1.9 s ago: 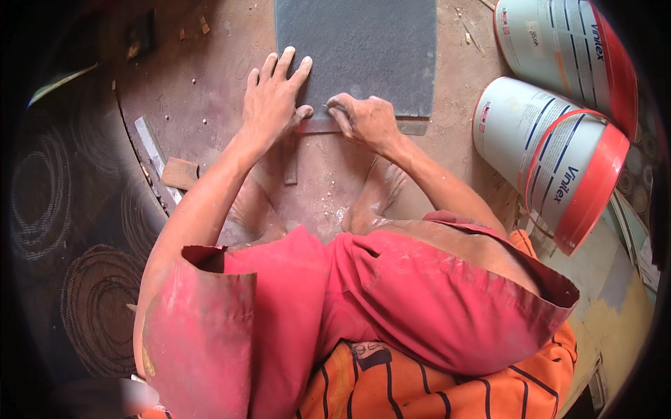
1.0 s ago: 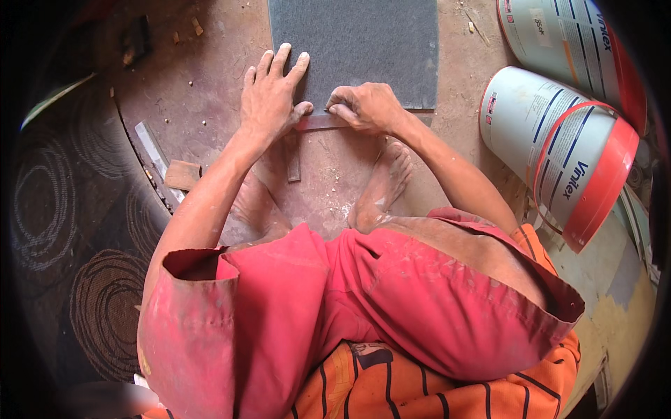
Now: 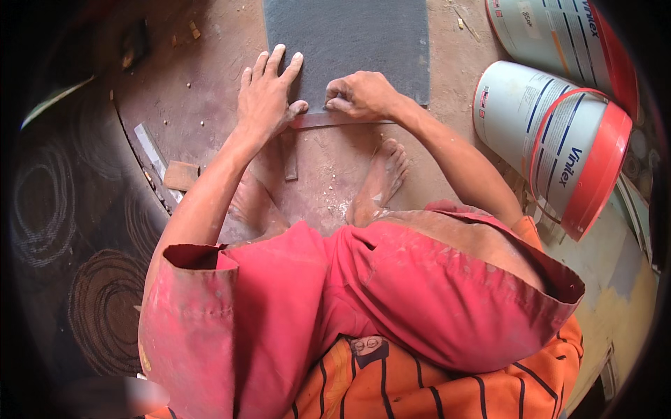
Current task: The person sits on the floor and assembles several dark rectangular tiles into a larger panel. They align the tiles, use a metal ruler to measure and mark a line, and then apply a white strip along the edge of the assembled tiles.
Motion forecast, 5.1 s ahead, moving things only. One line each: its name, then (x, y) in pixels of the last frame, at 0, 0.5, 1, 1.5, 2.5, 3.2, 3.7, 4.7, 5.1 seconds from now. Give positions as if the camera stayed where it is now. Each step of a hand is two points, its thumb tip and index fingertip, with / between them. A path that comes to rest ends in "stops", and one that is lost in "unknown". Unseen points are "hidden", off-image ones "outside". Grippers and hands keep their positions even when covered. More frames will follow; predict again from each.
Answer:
metal try square ruler: (335, 118) (336, 118) (352, 117) (342, 114) outside hidden hidden hidden hidden
small thin marking tool: (324, 107) (321, 107) (334, 78) (349, 47) hidden hidden hidden hidden hidden
left hand: (300, 101)/(299, 55) (300, 100)/(301, 53) (303, 98)/(305, 52) (296, 136)/(277, 106) outside unknown
right hand: (332, 104)/(335, 101) (329, 104)/(333, 101) (333, 1)/outside (355, 48)/(357, 44) (541, 56)/(526, 55) unknown

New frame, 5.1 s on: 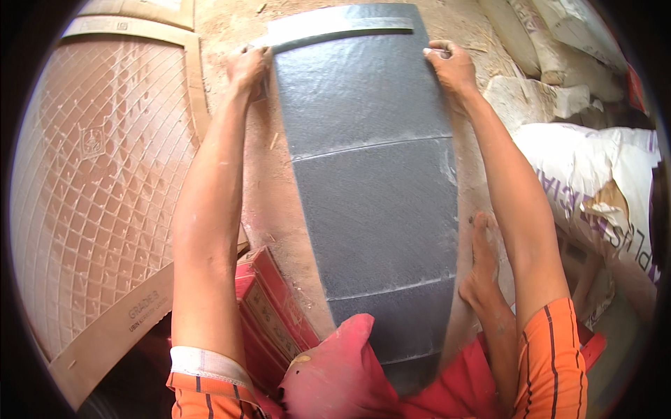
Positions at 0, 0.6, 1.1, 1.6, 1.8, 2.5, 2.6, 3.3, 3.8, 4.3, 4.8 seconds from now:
left hand: (265, 51)/(263, 53) (268, 37)/(253, 41) (271, 38)/(254, 41) (274, 38)/(255, 41) (275, 41)/(252, 36) (381, 40)/(382, 18) (368, 35)/(366, 12) (265, 49)/(255, 37) stops
right hand: (425, 51)/(430, 46) (419, 24)/(420, 22) (419, 24)/(420, 22) (421, 37)/(406, 27) (421, 37)/(412, 29) (411, 36)/(406, 25) (413, 38)/(403, 23) (419, 40)/(405, 22) stops

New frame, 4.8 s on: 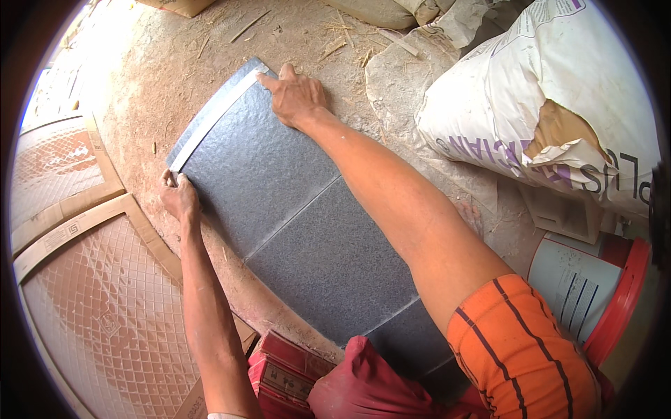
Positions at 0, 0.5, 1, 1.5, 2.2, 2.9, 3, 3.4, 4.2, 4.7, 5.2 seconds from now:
metal try square ruler: (209, 118) (213, 119) (210, 121) (209, 123) (239, 92) (235, 96) (233, 97) (234, 97) (233, 99) (229, 169) (242, 156)
left hand: (181, 174)/(169, 172) (201, 162)/(182, 153) (204, 164)/(187, 152) (206, 164)/(192, 151) (212, 161)/(198, 151) (213, 163)/(203, 151) (212, 163)/(202, 151) (212, 163)/(204, 151) (201, 164)/(200, 149) (195, 185)/(189, 169) (211, 154)/(190, 145)
right hand: (282, 82)/(262, 78) (284, 83)/(266, 77) (288, 84)/(267, 74) (287, 83)/(270, 72) (198, 134)/(202, 128) (197, 130)/(202, 125) (196, 131)/(201, 126) (196, 132)/(199, 126) (199, 133)/(197, 130) (200, 129)/(198, 127) (197, 129)/(192, 127)

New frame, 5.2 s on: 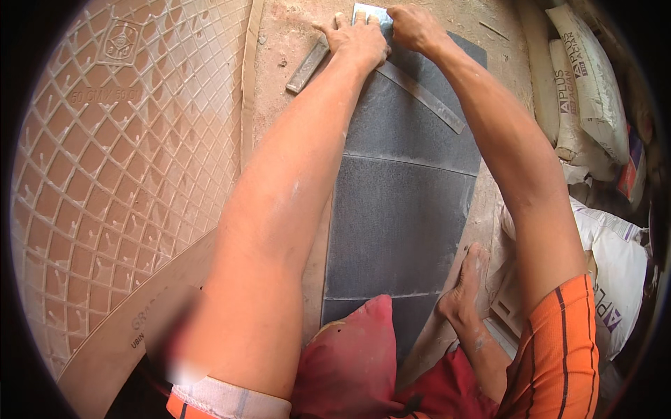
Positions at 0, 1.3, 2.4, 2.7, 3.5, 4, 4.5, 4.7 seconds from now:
metal try square ruler: (401, 80) (389, 78) (431, 88) outside (222, 383) (225, 397) stops
left hand: (385, 49)/(371, 21) (384, 52)/(368, 22) (360, 82)/(366, 51) (227, 384)/(203, 350) (163, 360)/(135, 331) outside/(251, 416) outside outside
right hand: (398, 24)/(390, 16) (389, 23)/(387, 20) (512, 181)/(520, 186) (549, 373)/(536, 381) outside outside (320, 409)/(313, 409) (324, 396)/(313, 395)

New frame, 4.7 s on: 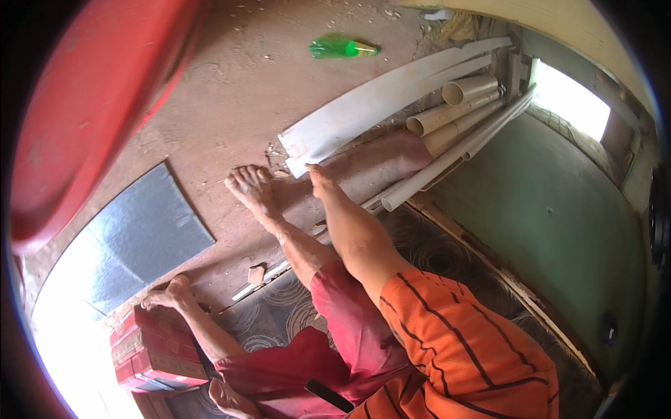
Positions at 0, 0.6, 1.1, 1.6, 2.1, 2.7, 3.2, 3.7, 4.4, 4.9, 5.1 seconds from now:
long white plastic strip: (393, 105) (391, 104) (376, 407) outside outside hidden outside (128, 338) (134, 310) (147, 307) (148, 305)
left hand: (219, 382)/(212, 377) (224, 381)/(218, 374) (265, 330)/(250, 314) (189, 362)/(190, 342) outside outside outside (101, 314)/(112, 321) (106, 281)/(112, 291) (100, 284)/(109, 299) (101, 282)/(109, 297)
right hand: (304, 164)/(310, 172) (302, 156)/(308, 161) (240, 328)/(248, 315) outside (311, 254)/(293, 234) outside (191, 388)/(170, 373) (204, 248)/(198, 230) (222, 228)/(221, 215) (233, 229)/(217, 218) (240, 234)/(213, 220)

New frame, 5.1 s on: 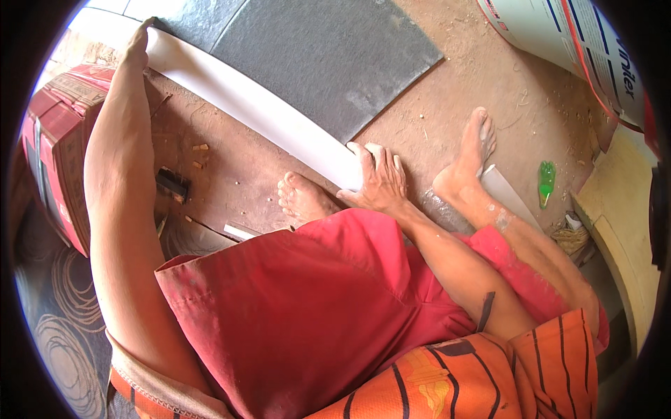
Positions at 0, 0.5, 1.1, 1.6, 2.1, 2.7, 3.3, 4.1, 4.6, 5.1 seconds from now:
long white plastic strip: (194, 69) (195, 67) (197, 65) (184, 63) (182, 53) (177, 53) stops
left hand: (169, 4)/(141, 31) (172, 7)/(142, 30) (172, 11)/(144, 30) (158, 25)/(132, 46) (167, 20)/(139, 43) stops

